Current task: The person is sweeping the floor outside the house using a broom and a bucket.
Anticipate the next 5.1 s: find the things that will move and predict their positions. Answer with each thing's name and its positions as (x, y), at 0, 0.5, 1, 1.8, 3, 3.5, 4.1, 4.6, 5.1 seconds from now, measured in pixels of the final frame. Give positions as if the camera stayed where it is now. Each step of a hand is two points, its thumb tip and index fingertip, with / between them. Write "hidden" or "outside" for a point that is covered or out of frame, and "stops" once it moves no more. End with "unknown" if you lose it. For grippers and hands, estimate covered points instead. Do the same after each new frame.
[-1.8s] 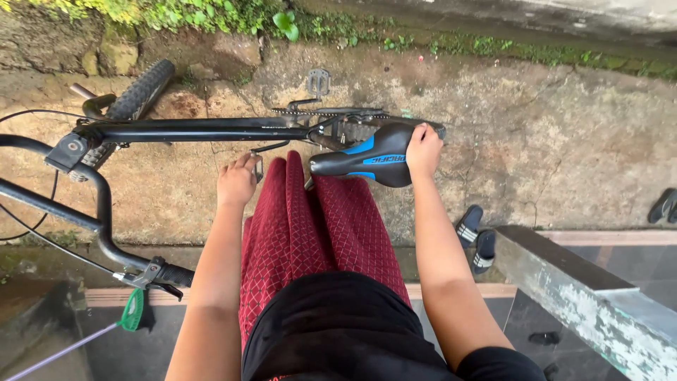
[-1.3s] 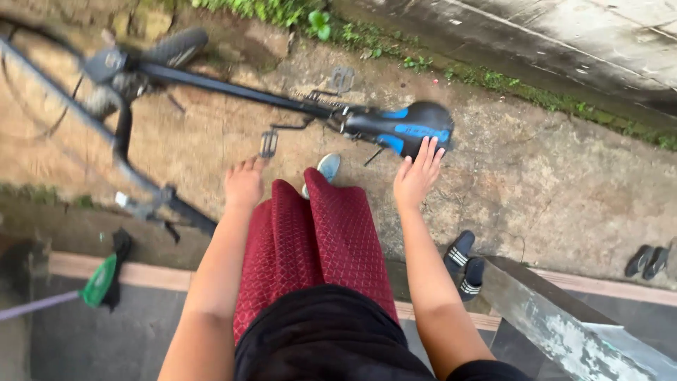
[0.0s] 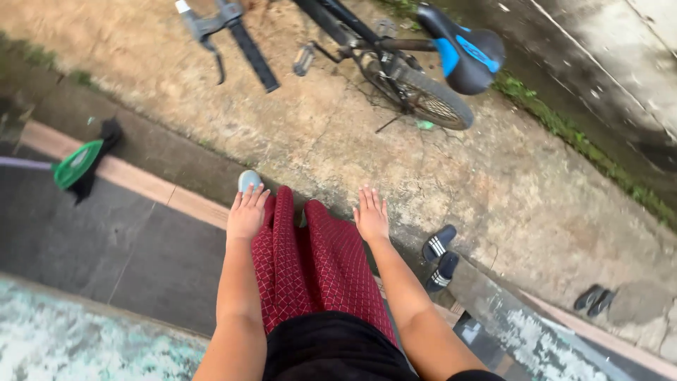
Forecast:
green broom with purple handle: (42, 166) (42, 166) (42, 166) (42, 166) (42, 166) (42, 166) outside outside outside
left hand: (262, 206)/(267, 189) (169, 223)/(168, 203) (122, 226)/(122, 204) (122, 239)/(113, 216) outside outside outside outside outside
right hand: (354, 207)/(361, 187) (262, 207)/(265, 184) (229, 207)/(237, 184) (227, 237)/(238, 213) (83, 269)/(92, 245) outside outside outside outside

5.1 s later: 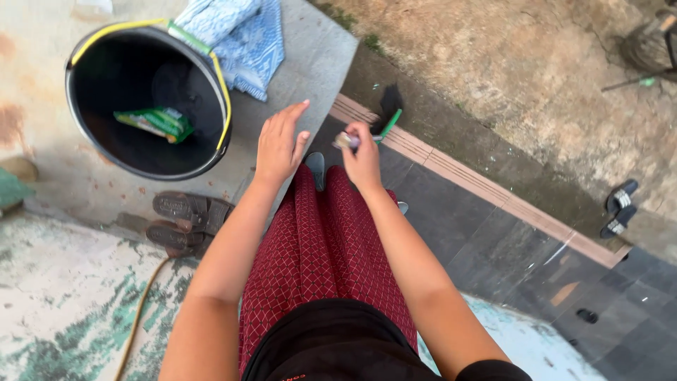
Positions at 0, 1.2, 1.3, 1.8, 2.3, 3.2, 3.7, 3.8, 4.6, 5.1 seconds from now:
green broom with purple handle: (370, 138) (413, 198) (412, 201) (485, 229) (480, 221) (464, 226) (475, 215) (433, 211) (510, 232) (416, 228)
left hand: (312, 134)/(307, 104) (485, 249)/(488, 244) (482, 249)/(485, 245) (562, 287)/(572, 287) (575, 293)/(593, 288) (533, 281)/(544, 283) (549, 279)/(568, 275) (515, 267)/(524, 262) (576, 282)/(587, 282) (509, 269)/(513, 263)
right hand: (342, 138)/(350, 130) (518, 281)/(515, 284) (516, 283)/(515, 287) (608, 324)/(606, 327) (673, 349)/(651, 354) (601, 327)/(598, 331) (656, 344)/(629, 348) (577, 310)/(565, 312) (629, 328)/(625, 339) (592, 301)/(572, 305)

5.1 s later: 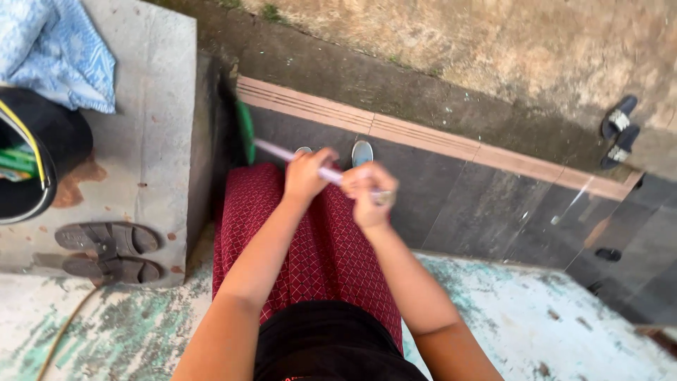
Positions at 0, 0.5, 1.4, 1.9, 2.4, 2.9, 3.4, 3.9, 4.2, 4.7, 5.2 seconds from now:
green broom with purple handle: (284, 155) (238, 161) (200, 204) (169, 189) (212, 146) (167, 210) (196, 116) (177, 209) (154, 189) (172, 116) (166, 185)
left hand: (334, 168)/(335, 160) (288, 177)/(287, 175) (259, 187)/(256, 180) (240, 178)/(235, 170) (297, 151)/(299, 136) (234, 200)/(234, 196) (277, 135)/(271, 129) (266, 189)/(273, 187) (236, 190)/(235, 185) (256, 133)/(257, 120) (250, 176)/(245, 162)
right hand: (361, 173)/(351, 183) (275, 200)/(276, 204) (240, 186)/(249, 197) (221, 196)/(221, 196) (340, 151)/(344, 177) (182, 201)/(200, 218) (217, 187)/(228, 204) (206, 169)/(209, 177) (163, 227)/(186, 244) (190, 217)/(201, 229) (222, 197)/(246, 210)

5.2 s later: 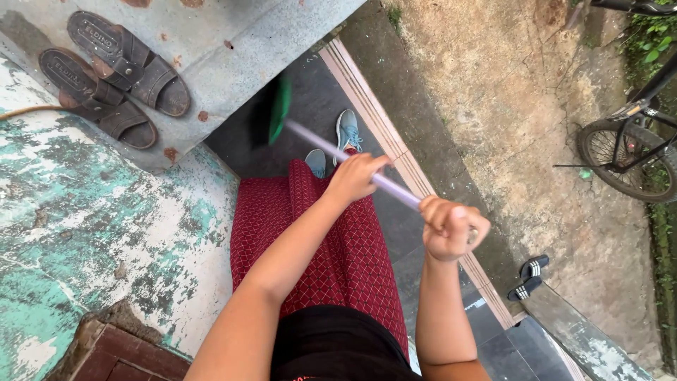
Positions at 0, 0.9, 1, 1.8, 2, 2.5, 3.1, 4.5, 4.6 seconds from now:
green broom with purple handle: (333, 151) (288, 150) (297, 146) (259, 181) (274, 162) (244, 177) (331, 158) (390, 105) (384, 109)
left hand: (379, 179)/(392, 169) (322, 169)/(326, 165) (339, 167)/(343, 160) (310, 191)/(312, 188) (339, 180)/(341, 176) (295, 183)/(295, 182) (386, 187)/(389, 183) (423, 139)/(422, 140) (423, 144)/(421, 146)
right hand: (461, 211)/(454, 226) (324, 229)/(335, 240) (354, 223)/(357, 229) (306, 228)/(324, 237) (351, 226)/(363, 237) (294, 219)/(308, 230) (456, 218)/(452, 240) (421, 221)/(421, 235) (451, 221)/(448, 237)

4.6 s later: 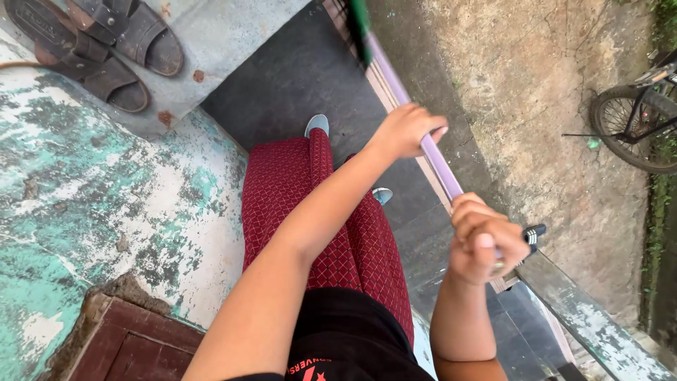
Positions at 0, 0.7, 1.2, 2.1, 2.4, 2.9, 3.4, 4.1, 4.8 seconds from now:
green broom with purple handle: (400, 95) (268, 152) (338, 118) (306, 147) (272, 151) (351, 118) (469, 110) (418, 151) (442, 138)
left hand: (439, 132)/(437, 133) (306, 160)/(303, 163) (371, 146)/(364, 150) (353, 158)/(349, 162) (304, 170)/(309, 167) (377, 154)/(388, 150) (466, 154)/(483, 146) (415, 182)/(421, 182) (436, 165)/(451, 159)
right hand: (480, 234)/(473, 247) (317, 199)/(320, 204) (410, 194)/(399, 210) (414, 179)/(407, 186) (340, 186)/(342, 201) (447, 193)/(444, 190) (555, 253)/(544, 253) (485, 233)/(471, 248) (584, 270)/(575, 270)

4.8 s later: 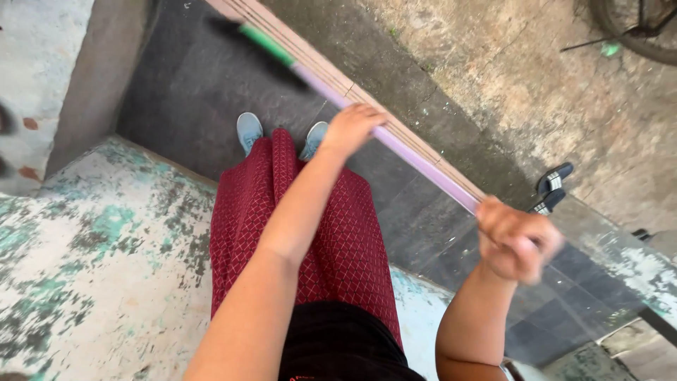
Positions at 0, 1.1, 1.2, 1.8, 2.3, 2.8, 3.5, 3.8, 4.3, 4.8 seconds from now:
green broom with purple handle: (344, 105) (279, 84) (274, 84) (252, 76) (214, 95) (208, 97) (192, 73) (208, 82) (215, 99) (178, 87)
left hand: (372, 133)/(385, 122) (311, 115)/(322, 100) (306, 111)/(314, 96) (283, 88)/(285, 84) (223, 98)/(224, 87) (223, 103)/(212, 85) (201, 78)/(193, 66) (213, 88)/(204, 74) (226, 101)/(226, 91) (186, 85)/(185, 77)
right hand: (529, 250)/(524, 249) (353, 143)/(346, 123) (347, 139)/(341, 121) (301, 104)/(307, 93) (225, 107)/(212, 83) (211, 92)/(205, 85) (195, 75)/(189, 65) (203, 84)/(209, 72) (224, 96)/(229, 84) (182, 92)/(182, 79)

